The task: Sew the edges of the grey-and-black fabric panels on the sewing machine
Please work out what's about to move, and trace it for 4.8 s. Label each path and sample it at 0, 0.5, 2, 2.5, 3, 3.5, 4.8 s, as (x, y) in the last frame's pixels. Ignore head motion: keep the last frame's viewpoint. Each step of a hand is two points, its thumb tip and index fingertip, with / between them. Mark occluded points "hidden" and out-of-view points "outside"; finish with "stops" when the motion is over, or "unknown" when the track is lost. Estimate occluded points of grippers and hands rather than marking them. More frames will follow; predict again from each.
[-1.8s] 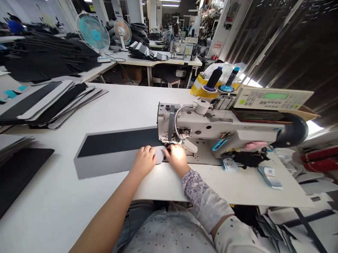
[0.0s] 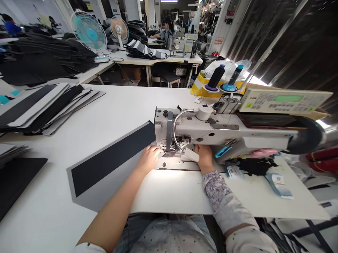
grey fabric panel with black band: (115, 166) (120, 195) (137, 182) (137, 181) (137, 170) (140, 166) (137, 168)
small black fabric tab: (196, 148) (198, 152) (166, 157) (166, 152) hidden hidden hidden
small blue and white label: hidden hidden hidden hidden hidden (237, 170) (163, 154)
left hand: (156, 155)/(163, 153) (154, 163)/(160, 156) (159, 164)/(163, 159) (162, 161)/(165, 155) (160, 152)/(161, 152) (161, 167)/(162, 158) (160, 153)/(159, 150)
right hand: (197, 145)/(194, 146) (202, 156)/(197, 147) (169, 160)/(164, 159) (173, 155)/(167, 153) unknown

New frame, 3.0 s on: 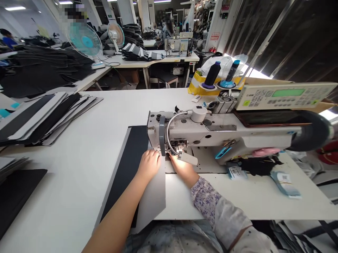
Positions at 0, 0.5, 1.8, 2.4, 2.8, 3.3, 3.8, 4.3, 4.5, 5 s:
grey fabric panel with black band: (136, 176) (139, 172) (136, 174) (138, 165) (138, 163) (137, 162) (138, 160) (139, 153) (139, 149) (141, 139)
small blue and white label: hidden (240, 171) (162, 157) hidden hidden hidden hidden hidden hidden hidden
small black fabric tab: hidden hidden hidden hidden hidden (165, 168) (166, 156) hidden hidden hidden
left hand: (160, 156)/(160, 156) (161, 171)/(161, 162) (159, 157)/(158, 154) (158, 154)/(159, 154) (162, 162)/(164, 158) (160, 169)/(161, 172) (158, 164)/(164, 160) (157, 161)/(161, 159) (157, 166)/(160, 164) (156, 156)/(158, 155)

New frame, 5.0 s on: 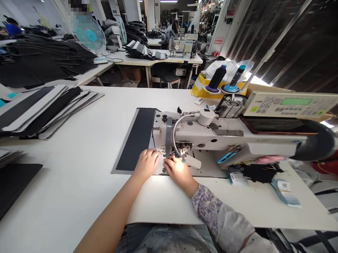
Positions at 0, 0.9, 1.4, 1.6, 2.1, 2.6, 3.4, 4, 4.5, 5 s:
grey fabric panel with black band: (142, 138) (122, 172) (123, 168) (125, 168) (126, 167) (128, 157) (128, 145) (109, 178) (111, 170) (111, 168)
small black fabric tab: hidden (133, 139) (135, 136) (135, 137) (136, 137) (138, 129) (137, 122) (110, 146) (114, 140) (113, 139)
small blue and white label: hidden (139, 146) (141, 141) (141, 141) (141, 141) (143, 134) (142, 126) (121, 147) (124, 142) (123, 140)
small black fabric tab: hidden (148, 145) (150, 142) (150, 144) (151, 144) (151, 135) (150, 127) (131, 142) (134, 138) (132, 136)
left hand: (157, 156)/(159, 156) (162, 168)/(169, 165) (162, 167)/(167, 162) (165, 184)/(169, 172) (164, 182)/(171, 174) (157, 166)/(163, 163) (156, 154)/(160, 153) (161, 164)/(166, 159) (160, 163)/(165, 159) (156, 161)/(162, 158)
right hand: (166, 164)/(164, 160) (166, 174)/(170, 179) (168, 176)/(172, 182) (170, 177)/(173, 182) (170, 180)/(170, 182) (166, 172)/(166, 170) (166, 163)/(166, 159) (168, 161)/(168, 162) (164, 163)/(163, 164) (160, 187)/(166, 163)

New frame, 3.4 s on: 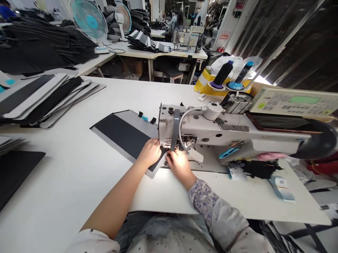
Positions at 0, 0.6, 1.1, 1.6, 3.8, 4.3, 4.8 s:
grey fabric panel with black band: (130, 138) (112, 168) (113, 160) (113, 159) hidden hidden hidden
small black fabric tab: (140, 115) (113, 137) (117, 132) (116, 131) hidden hidden hidden
small blue and white label: (145, 119) (124, 139) (127, 134) (126, 132) hidden hidden hidden
small black fabric tab: (153, 121) (133, 135) (136, 131) (135, 129) hidden hidden hidden
long light grey fabric strip: hidden hidden hidden hidden outside outside (140, 186)
left hand: (158, 147)/(162, 147) (163, 157)/(168, 153) (162, 156)/(167, 153) (158, 154)/(164, 151) unknown
right hand: (168, 156)/(168, 153) (170, 155)/(169, 156) (165, 156)/(165, 158) (161, 179)/(167, 156) (303, 232)/(305, 232) outside/(330, 236) (157, 213)/(152, 206)

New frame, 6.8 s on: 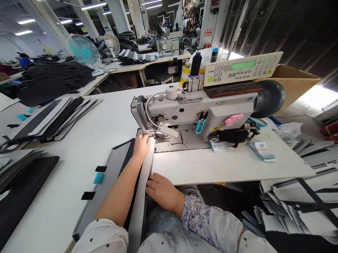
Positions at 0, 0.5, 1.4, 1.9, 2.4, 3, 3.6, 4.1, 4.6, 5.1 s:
grey fabric panel with black band: (116, 190) (121, 186) (127, 163) (130, 149) (134, 139) (137, 127) (138, 123) (132, 141) (106, 160) (33, 123)
small black fabric tab: (88, 195) (94, 192) (106, 163) (113, 144) (118, 131) (121, 120) (120, 118) (103, 140) hidden hidden
small blue and white label: (99, 178) (103, 174) (113, 150) (119, 133) (123, 122) (125, 113) (123, 111) (107, 130) hidden hidden
small black fabric tab: (101, 169) (104, 166) (112, 144) (118, 129) (122, 119) (124, 110) (122, 109) (105, 127) hidden hidden
long light grey fabric strip: (142, 187) (145, 189) (149, 167) (150, 147) (151, 144) (152, 142) (155, 109) (150, 138) (107, 131) (44, 122)
left hand: (149, 140)/(152, 138) (147, 147)/(154, 142) (151, 151)/(154, 145) (150, 150)/(154, 144) (147, 160)/(152, 155) (150, 145)/(153, 143) (147, 142)/(150, 140) (143, 169)/(143, 163) (36, 194)/(42, 189) outside
right hand: (147, 192)/(148, 191) (152, 182)/(152, 183) (156, 170)/(154, 172) (154, 185)/(152, 184) (154, 163)/(153, 164) (155, 147)/(153, 145) (157, 151)/(154, 149) (158, 152)/(154, 152) (157, 158)/(155, 157) unknown

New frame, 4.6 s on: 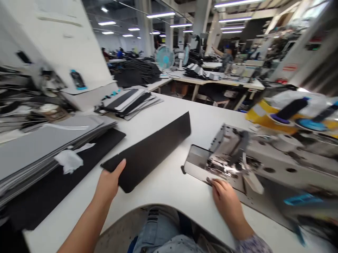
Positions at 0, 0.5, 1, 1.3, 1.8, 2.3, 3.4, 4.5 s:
grey fabric panel with black band: (151, 151) (123, 98) stops
long light grey fabric strip: (161, 127) (128, 99) stops
plain grey fabric panel: (45, 144) (45, 144) (9, 157) (138, 180) (192, 150) (196, 160) (200, 145) (205, 134)
left hand: (125, 162)/(125, 158) (93, 110)/(87, 101) (74, 144)/(67, 148) (163, 156)/(163, 154) (180, 188)/(181, 175) (197, 207)/(203, 207) (200, 181)/(202, 181) (204, 161)/(207, 163)

